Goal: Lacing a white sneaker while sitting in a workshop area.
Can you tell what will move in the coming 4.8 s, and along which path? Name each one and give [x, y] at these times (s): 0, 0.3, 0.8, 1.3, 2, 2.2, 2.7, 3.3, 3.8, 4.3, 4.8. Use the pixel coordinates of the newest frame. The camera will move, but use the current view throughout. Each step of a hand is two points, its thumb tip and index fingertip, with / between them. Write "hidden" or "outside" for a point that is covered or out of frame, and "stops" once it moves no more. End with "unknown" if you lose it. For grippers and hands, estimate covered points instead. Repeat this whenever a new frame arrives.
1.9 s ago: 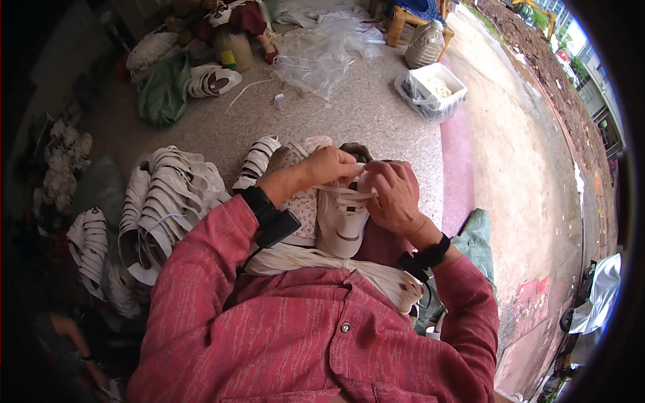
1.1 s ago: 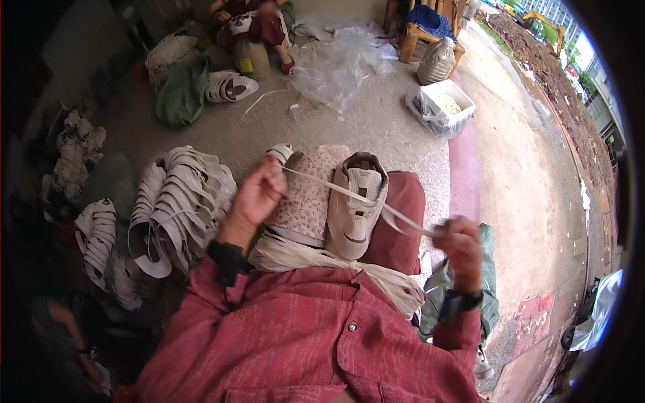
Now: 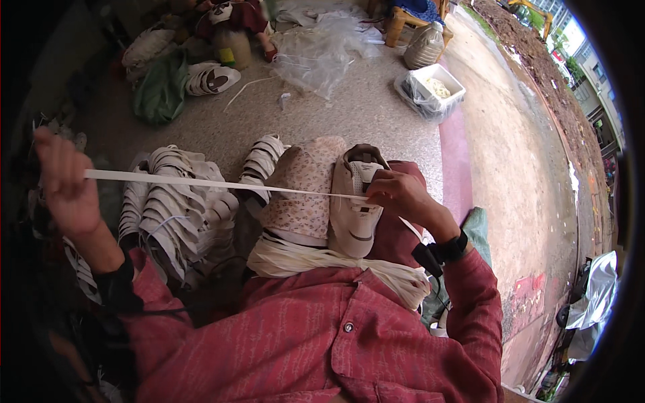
white flat shoelace: [333, 195] [333, 206] [348, 207] [354, 206] [354, 198] [350, 195] [372, 199] [382, 184] [388, 208] [366, 195] [366, 196]
left hand: [42, 152]/[44, 135] [232, 145]/[245, 147] [346, 194]/[338, 197] [352, 190]/[346, 197] [343, 192]/[351, 177] [347, 192]/[350, 179] [360, 199]/[355, 193] [356, 196]/[357, 191] [354, 172]/[362, 190] [127, 177]/[125, 177] [284, 136]/[293, 133]
right hand: [373, 203]/[372, 198] [365, 211]/[364, 206] [365, 208]/[363, 200] [364, 209]/[360, 202] [368, 192]/[366, 186] [358, 194]/[354, 189] [398, 151]/[387, 157] [542, 163]/[542, 159] [557, 171]/[548, 156] [430, 205]/[419, 209] [530, 239]/[528, 228]

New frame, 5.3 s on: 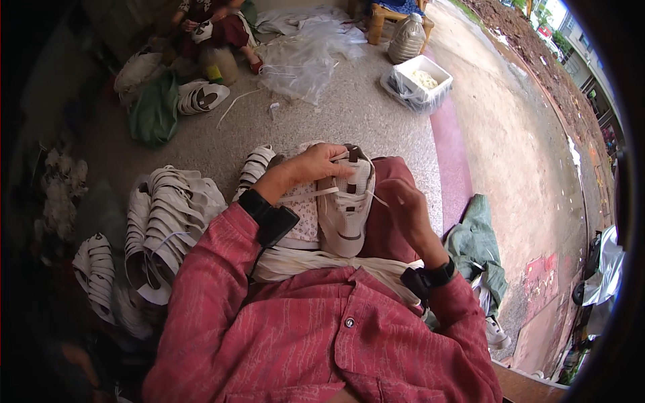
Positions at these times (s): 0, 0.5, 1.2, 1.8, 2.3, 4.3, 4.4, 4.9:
white flat shoelace: [350, 196] [345, 193] [343, 191] [329, 192] [320, 188] [323, 189] [326, 194] [316, 194]
left hand: [349, 175]/[349, 166] [355, 168]/[353, 167] [349, 176]/[356, 167] [327, 182]/[334, 178] [228, 171]/[223, 160] [322, 209]/[313, 216] [273, 198]/[270, 224] [55, 217]/[65, 223]
right hand: [386, 189]/[382, 184] [363, 194]/[362, 189] [363, 183]/[362, 175] [295, 83]/[279, 90] [406, 165]/[405, 159] [355, 166]/[362, 161] [356, 165]/[362, 166] [347, 180]/[345, 175]

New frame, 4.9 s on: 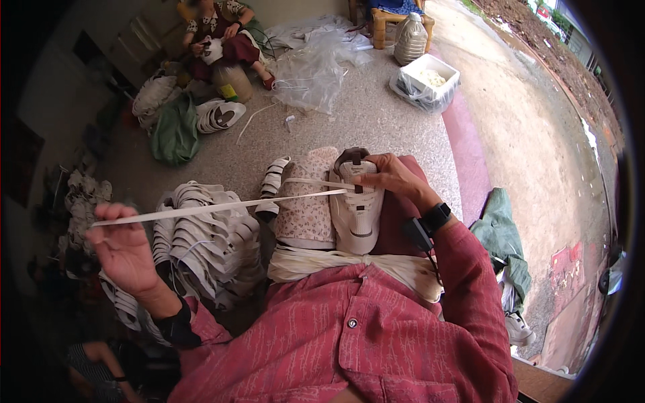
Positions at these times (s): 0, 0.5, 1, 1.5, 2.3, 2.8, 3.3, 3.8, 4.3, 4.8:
white flat shoelace: [321, 194] [340, 193] [347, 193] [348, 192] [353, 192] [354, 192] [356, 192] [353, 194] [355, 197] [363, 196]
left hand: [86, 224]/[96, 228] [340, 174]/[342, 161] [349, 192]/[348, 188] [348, 186]/[346, 183] [353, 190]/[352, 189] [348, 190]/[347, 191] [355, 187]/[352, 189] [348, 190]/[349, 189] [352, 184]/[348, 154] [351, 192]/[354, 165]
right hand: [356, 181]/[354, 177] [357, 175]/[350, 171] [361, 174]/[354, 172] [362, 173]/[355, 171] [360, 174]/[354, 173] [363, 176]/[356, 174] [360, 175]/[355, 174] [368, 193]/[356, 176] [368, 193]/[356, 175] [374, 194]/[375, 193]

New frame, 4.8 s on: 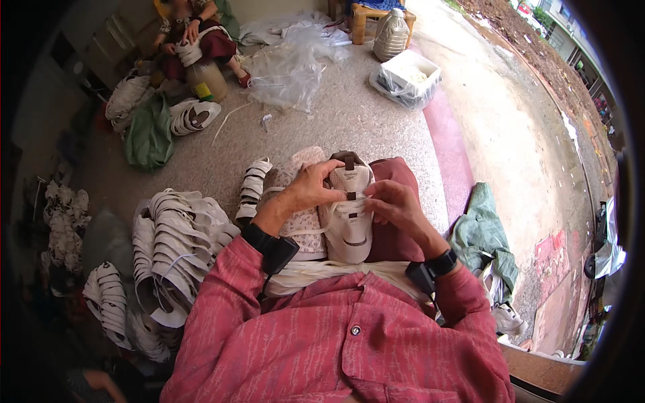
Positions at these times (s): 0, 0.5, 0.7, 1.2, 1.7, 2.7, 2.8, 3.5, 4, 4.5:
white flat shoelace: [355, 200] [373, 189] [373, 193] [364, 192] [359, 189] [364, 193] [366, 190] [365, 192] [374, 187] [360, 192]
left hand: [343, 198]/[344, 168] [350, 182]/[355, 174] [350, 183]/[351, 179] [336, 193]/[337, 171] [339, 196]/[335, 192] [329, 190]/[327, 170] [320, 194]/[313, 188] [274, 206]/[271, 198] [354, 195]/[355, 188] [359, 178]/[363, 168]
right hand: [368, 200]/[368, 198] [472, 162]/[463, 152] [510, 171]/[511, 182] [490, 178]/[495, 174] [387, 195]/[385, 180] [432, 184]/[424, 190] [475, 172]/[461, 170] [500, 197]/[501, 186] [552, 112]/[549, 100] [517, 170]/[512, 166]

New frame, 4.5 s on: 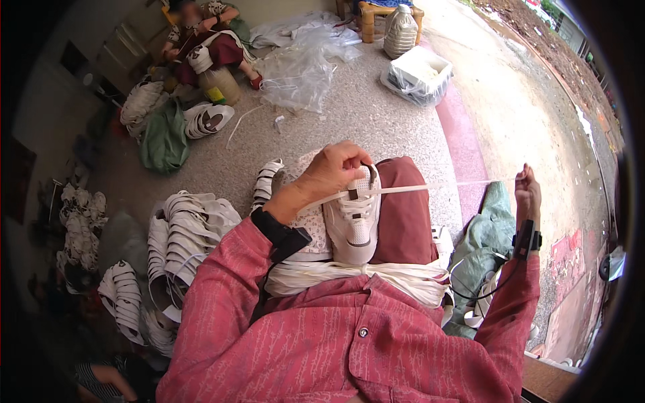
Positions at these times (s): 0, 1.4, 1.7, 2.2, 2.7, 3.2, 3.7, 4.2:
white flat shoelace: [371, 191] [373, 197] [378, 196] [376, 197] [335, 181] [360, 197] [366, 194] [367, 195]
left hand: [363, 178]/[366, 168] [366, 193]/[365, 187] [366, 193]/[365, 187] [366, 187]/[363, 184] [230, 126]/[226, 121] [350, 176]/[337, 167] [348, 179]/[337, 168] [367, 189]/[368, 180]
right hand: [529, 167]/[525, 163] [382, 190]/[384, 193] [381, 191]/[375, 173] [375, 192]/[374, 179] [379, 185]/[377, 179] [384, 192]/[386, 198] [391, 191]/[386, 195] [387, 191]/[384, 181]

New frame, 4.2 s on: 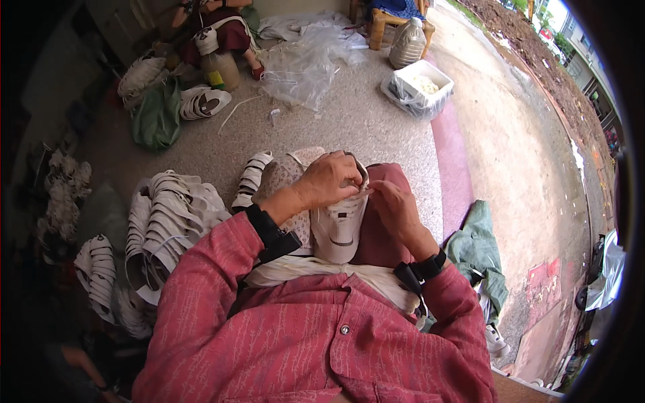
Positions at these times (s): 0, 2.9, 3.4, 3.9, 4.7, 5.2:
white flat shoelace: [354, 196] [327, 191] [335, 190] [328, 190] [339, 184] [333, 189]
left hand: [355, 191]/[357, 182] [293, 202]/[312, 188] [297, 203]/[317, 187] [294, 204]/[310, 188] [340, 201]/[340, 161] [297, 165]/[311, 165]

